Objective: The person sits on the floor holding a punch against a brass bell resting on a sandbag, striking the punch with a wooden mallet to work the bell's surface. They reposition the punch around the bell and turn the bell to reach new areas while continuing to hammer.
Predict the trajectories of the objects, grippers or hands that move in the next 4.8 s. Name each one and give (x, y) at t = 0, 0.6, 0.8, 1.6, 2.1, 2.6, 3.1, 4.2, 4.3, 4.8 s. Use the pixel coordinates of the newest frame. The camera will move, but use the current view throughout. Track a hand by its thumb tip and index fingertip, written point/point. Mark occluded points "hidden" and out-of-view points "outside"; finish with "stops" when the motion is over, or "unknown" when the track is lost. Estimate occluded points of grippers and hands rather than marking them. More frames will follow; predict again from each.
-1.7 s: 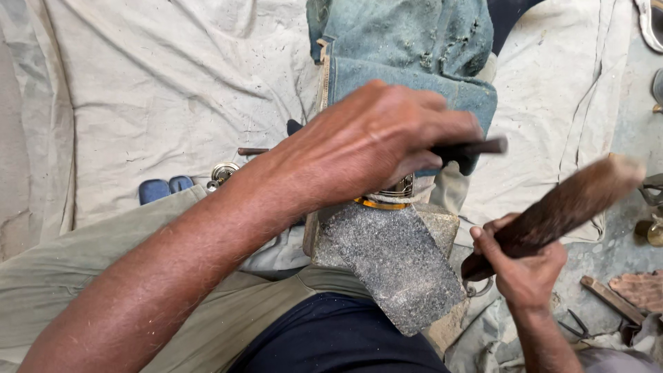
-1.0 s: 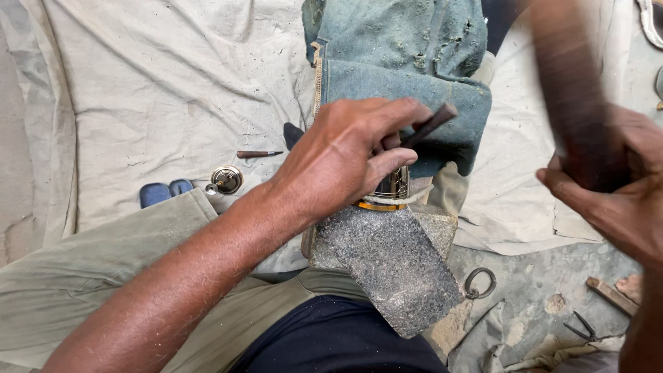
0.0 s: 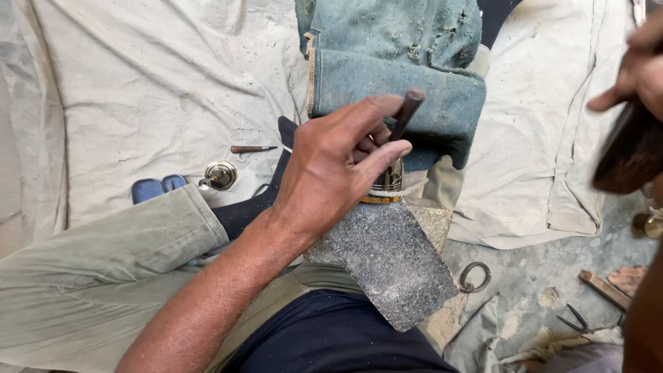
dark wooden mallet stick: (637, 135) (557, 149) (554, 186) (611, 119) (543, 55) (612, 54) (585, 74) (508, 221) (561, 247) (577, 187)
dark steel punch: (401, 122) (442, 138) (444, 162) (407, 130) (365, 132) (380, 135) (395, 127) (445, 188) (445, 194) (413, 142)
left hand: (406, 155)/(405, 105) (427, 160)/(443, 134) (423, 177)/(451, 152) (408, 160)/(413, 108) (381, 156)/(364, 126) (394, 158)/(380, 122) (405, 155)/(393, 114) (433, 169)/(459, 171) (434, 174)/(469, 179) (414, 170)/(410, 132)
right hand: (577, 92)/(589, 61) (517, 198)/(527, 187) (498, 222)/(508, 219) (532, 177)/(558, 125) (520, 123)/(516, 91) (534, 124)/(547, 76) (520, 128)/(532, 88) (474, 233)/(487, 229) (484, 229)/(495, 229) (524, 214)/(554, 181)

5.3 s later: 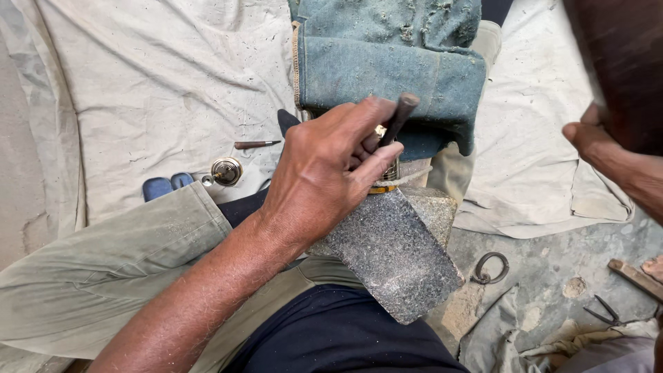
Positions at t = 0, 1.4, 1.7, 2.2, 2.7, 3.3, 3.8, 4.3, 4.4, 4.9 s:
dark wooden mallet stick: (622, 67) (568, 81) (625, 65) (558, 124) (580, 130) (599, 60) (548, 45) (494, 71) (532, 40) (582, 40)
dark steel punch: (394, 126) (398, 128) (369, 118) (381, 91) (412, 90) (412, 87) (410, 89) (394, 95) (390, 99) (376, 109)
left hand: (397, 153)/(398, 109) (398, 158)/(398, 113) (385, 144)/(376, 109) (396, 115)/(389, 78) (407, 124)/(415, 80) (408, 122)/(418, 71) (405, 124)/(411, 72) (398, 129)/(392, 81) (396, 131)/(389, 84) (386, 133)/(373, 97)
right hand: (554, 140)/(559, 102) (543, 163)/(557, 129) (532, 135)/(539, 90) (503, 176)/(524, 166) (514, 164)/(526, 116) (527, 95)/(566, 35) (512, 105)/(510, 61) (533, 104)/(529, 59) (532, 99)/(538, 56) (549, 87)/(536, 37)

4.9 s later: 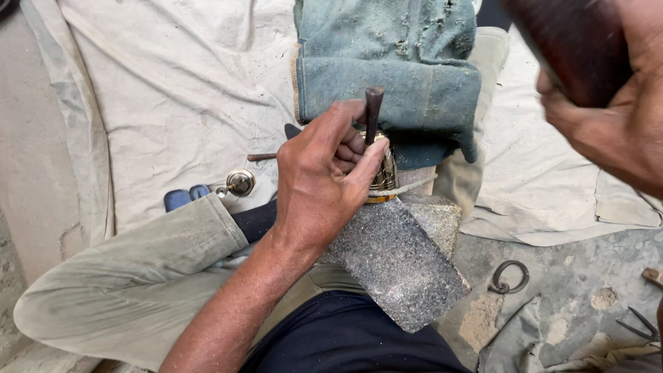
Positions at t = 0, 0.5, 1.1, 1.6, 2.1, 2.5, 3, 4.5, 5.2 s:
dark wooden mallet stick: (575, 47) (459, 89) (467, 234) hidden hidden hidden hidden hidden hidden
dark steel punch: (371, 122) (359, 139) (305, 186) (333, 164) (331, 182) (333, 181) (328, 173) (313, 144) (302, 165)
engraved brass bell: (380, 170) (380, 170) (380, 170) (371, 165) (376, 165) (385, 167) (386, 162) (387, 154) (387, 154)
left hand: (382, 145)/(368, 111) (378, 150)/(357, 130) (327, 196)/(318, 174) (374, 213)/(339, 144) (368, 205)/(348, 178) (370, 208)/(360, 193) (352, 180)/(348, 169) (330, 167)/(333, 144) (306, 178)/(311, 155)
right hand: (546, 94)/(528, 46) (538, 97)/(523, 64) (466, 214)/(466, 202) (400, 187)/(397, 148) (398, 172)/(384, 157) (397, 190)/(388, 136) (399, 178)/(390, 144) (439, 196)/(444, 173) outside/(632, 233)

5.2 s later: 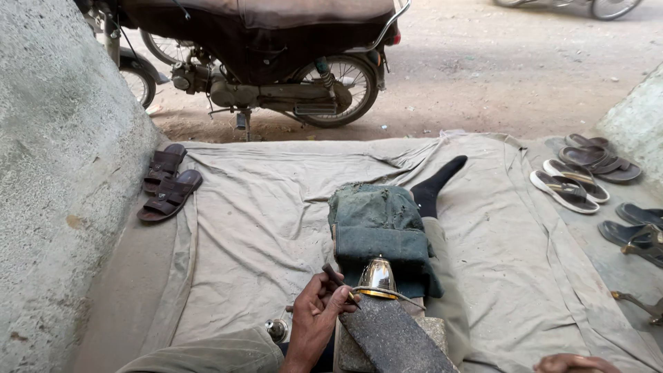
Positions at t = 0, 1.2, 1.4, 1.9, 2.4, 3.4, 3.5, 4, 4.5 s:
dark wooden mallet stick: hidden (477, 331) (505, 296) (486, 288) (458, 282) (496, 276) (498, 267) outside (485, 289)
dark steel punch: (340, 282) (404, 252) (408, 253) (417, 260) (415, 254) (408, 259) stops
left hand: (342, 287)/(344, 279) (405, 266)/(408, 245) (406, 268)/(410, 247) (411, 273)/(419, 254) (410, 269)/(416, 248) (400, 271)/(411, 254) (402, 272)/(412, 254) (412, 276)/(421, 257) (402, 274)/(414, 253)
right hand: (564, 333)/(545, 329) (460, 339)/(466, 330) (464, 331)/(468, 315) (460, 321)/(466, 306) (470, 317)/(469, 304) (457, 293)/(468, 275) (464, 291)/(474, 272) outside (456, 314)/(466, 297)

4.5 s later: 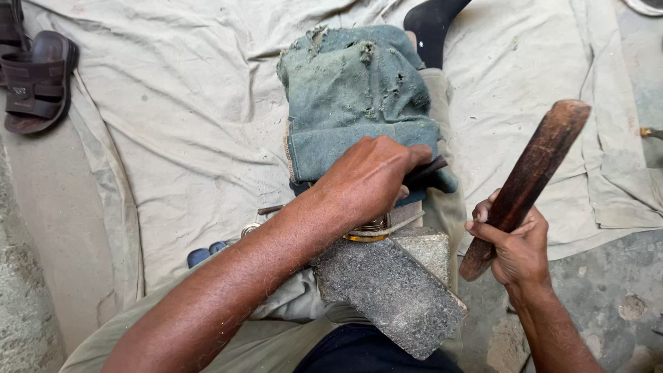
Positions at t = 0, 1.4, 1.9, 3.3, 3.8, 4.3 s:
dark wooden mallet stick: (523, 189) (513, 194) (503, 95) (549, 105) (526, 159) (507, 240)
dark steel punch: (420, 172) (415, 173) (390, 163) (374, 163) (404, 171) (423, 203)
left hand: (404, 197)/(424, 161) (402, 196)/(420, 155) (388, 186)/(387, 154) (382, 187)/(371, 157) (398, 193)/(407, 161) (399, 188)/(428, 189)
right hand: (472, 222)/(491, 199) (466, 232)/(494, 204) (484, 165)/(481, 107) (489, 154)/(501, 113) (500, 211)/(514, 194) (477, 261)/(487, 254)

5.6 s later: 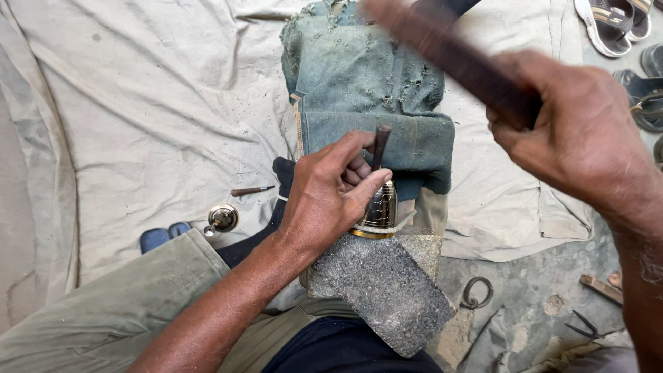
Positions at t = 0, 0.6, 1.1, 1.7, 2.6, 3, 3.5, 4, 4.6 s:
dark wooden mallet stick: (466, 67) (416, 94) (584, 157) (561, 144) (526, 188) (516, 224) (568, 123) (415, 59) (410, 117)
dark steel punch: (378, 153) (361, 170) (419, 164) (377, 153) (424, 180) (434, 210) (351, 158) (349, 163) (341, 178)
left hand: (388, 177)/(378, 142) (382, 179)/(361, 171) (418, 191)/(425, 148) (391, 178)/(374, 159) (411, 206)/(423, 168) (405, 192)/(434, 195) (368, 175)/(354, 168) (367, 177)/(356, 166) (364, 183)/(344, 189)
right hand: (499, 115)/(496, 83) (517, 124)/(494, 108) (536, 153)/(565, 144) (492, 194)/(505, 181) (517, 220)/(529, 207) (502, 227)/(518, 223) (507, 182)/(522, 154) (497, 94)/(479, 60) (446, 104)/(436, 89)

